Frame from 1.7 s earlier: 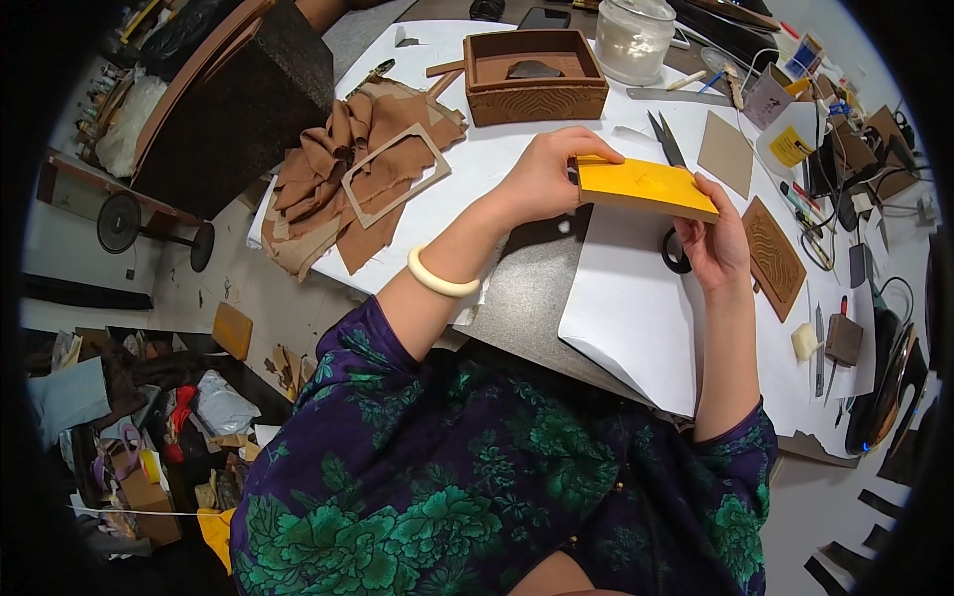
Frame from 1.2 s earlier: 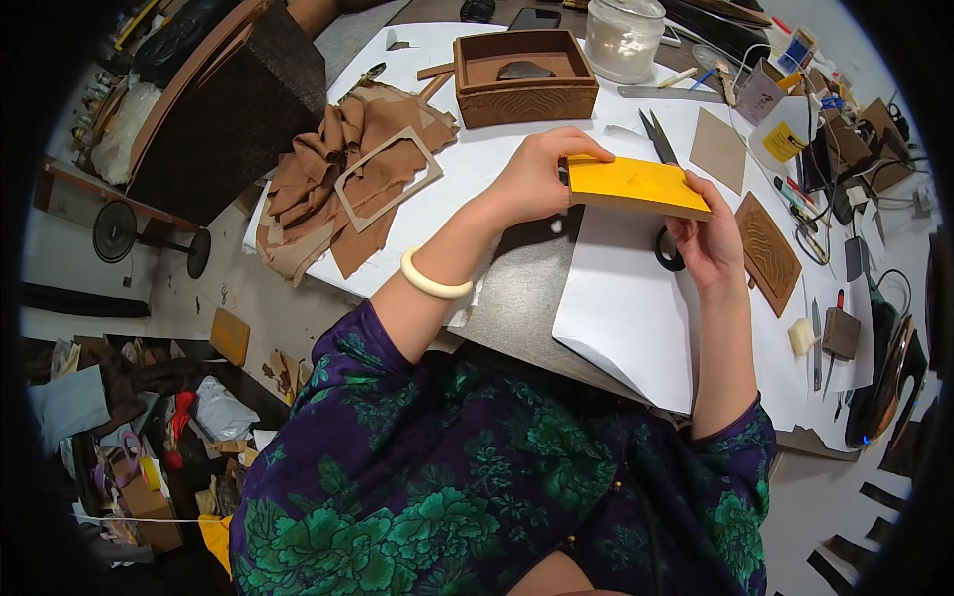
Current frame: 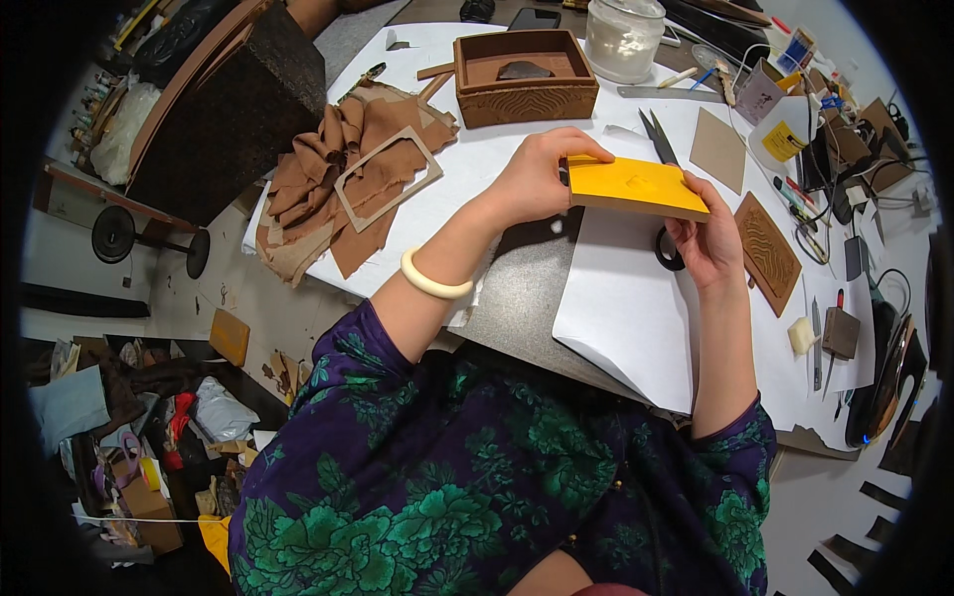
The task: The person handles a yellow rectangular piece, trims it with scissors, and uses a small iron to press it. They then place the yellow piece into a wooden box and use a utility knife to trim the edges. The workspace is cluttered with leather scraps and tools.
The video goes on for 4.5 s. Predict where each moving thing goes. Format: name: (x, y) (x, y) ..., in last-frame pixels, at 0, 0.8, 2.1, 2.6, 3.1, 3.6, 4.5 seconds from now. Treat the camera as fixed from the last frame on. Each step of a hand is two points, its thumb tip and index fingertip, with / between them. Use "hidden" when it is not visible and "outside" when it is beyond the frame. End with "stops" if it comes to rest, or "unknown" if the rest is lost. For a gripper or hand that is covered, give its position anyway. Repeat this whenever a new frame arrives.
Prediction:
yellow rectangular piece: (637, 186) (636, 186) (635, 185) (611, 185) (613, 196) (621, 201) (601, 191)
left hand: (595, 192)/(609, 161) (595, 191)/(609, 161) (593, 191)/(607, 160) (572, 178)/(591, 145) (586, 154)/(587, 130) (593, 248)/(619, 160) (573, 235)/(596, 159)
right hand: (689, 171)/(668, 170) (688, 172)/(668, 170) (688, 172)/(667, 169) (672, 187)/(660, 172) (660, 187)/(661, 168) (656, 184)/(658, 161) (634, 188)/(638, 169)

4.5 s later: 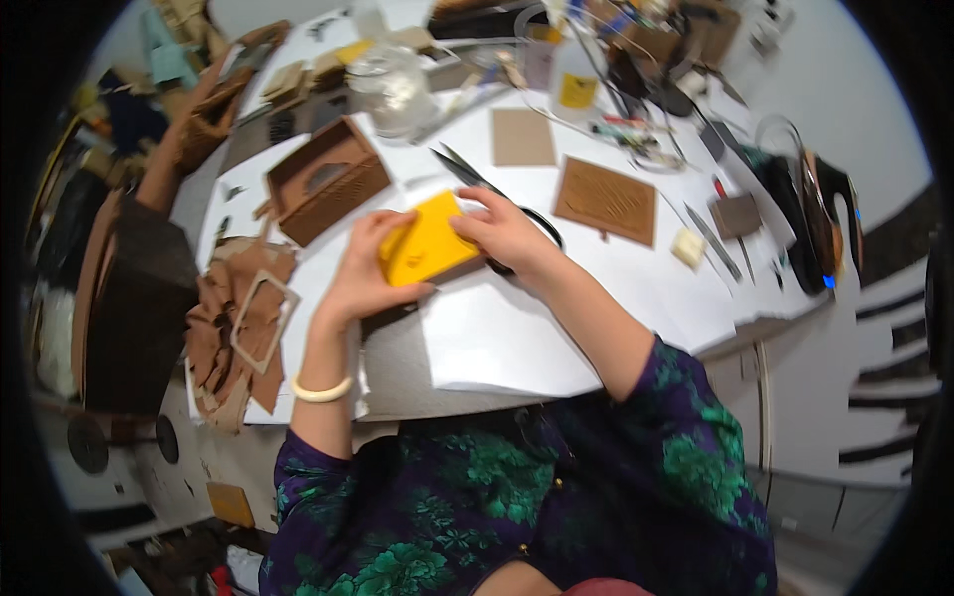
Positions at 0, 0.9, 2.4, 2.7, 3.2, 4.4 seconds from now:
yellow rectangular piece: (429, 241) (437, 230) (315, 164) (300, 152) (308, 154) (310, 153)
left hand: (424, 291)/(412, 217) (435, 279)/(418, 204) (329, 205)/(304, 158) (299, 185)/(291, 147) stops
right hand: (453, 223)/(457, 201) (473, 210)/(467, 188) (471, 180)/(472, 170) (459, 186)/(463, 169) (453, 182)/(457, 167) (458, 189)/(459, 166)

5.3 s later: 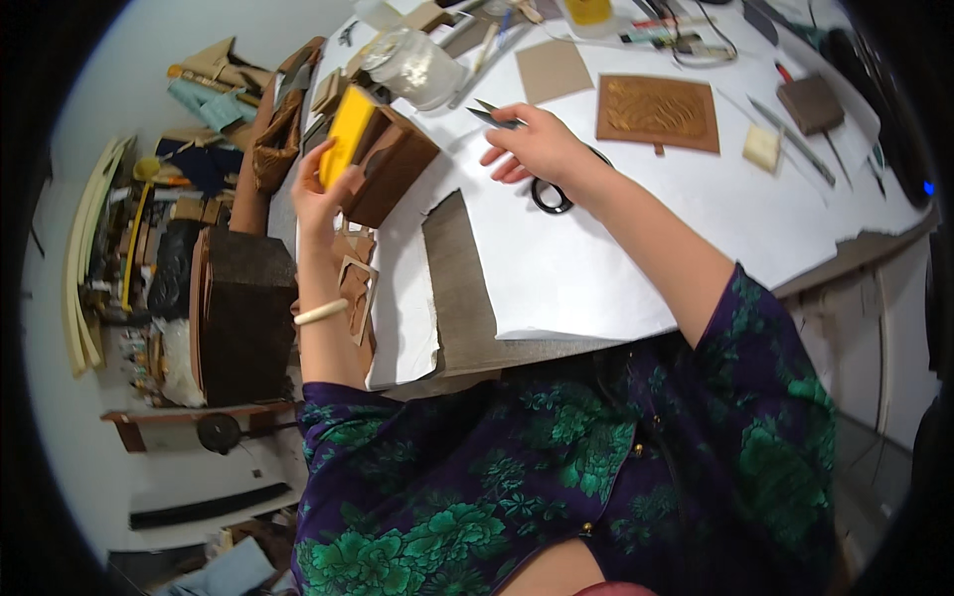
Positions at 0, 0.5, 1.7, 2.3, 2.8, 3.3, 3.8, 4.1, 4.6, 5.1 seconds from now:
yellow rectangular piece: (347, 137) (475, 198) (517, 170) (527, 151) (512, 157) (505, 189) (481, 210) stops
large black scissors: (511, 125) (528, 136) (555, 115) stops
left hand: (353, 170)/(335, 141) (485, 242)/(453, 176) (534, 212)/(507, 153) (534, 185)/(508, 131) (510, 196)/(491, 141) (502, 240)/(479, 181) (478, 261)/(454, 188) (474, 262)/(453, 191) (474, 264)/(454, 196) (470, 259)/(448, 190)
right hand: (489, 138)/(496, 122) (547, 160)/(534, 129) (528, 187)/(491, 136) (535, 168)/(508, 118) (534, 168)/(503, 119) (541, 208)/(500, 138) (513, 231)/(480, 158) (508, 236)/(480, 161) stops

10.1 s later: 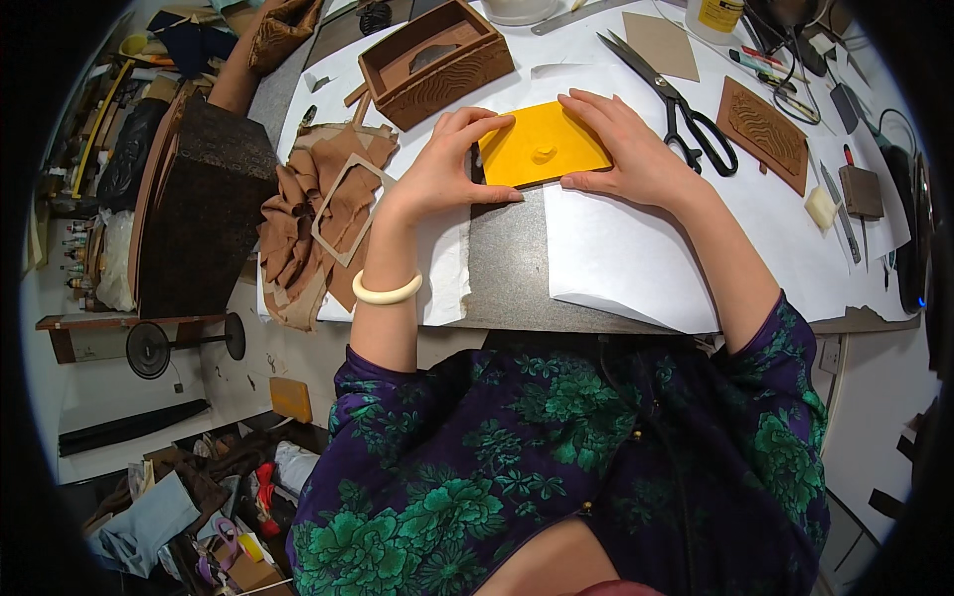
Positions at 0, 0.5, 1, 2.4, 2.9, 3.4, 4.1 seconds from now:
yellow rectangular piece: hidden (542, 145) (542, 145) (542, 145) (542, 145) (542, 137) (541, 125)

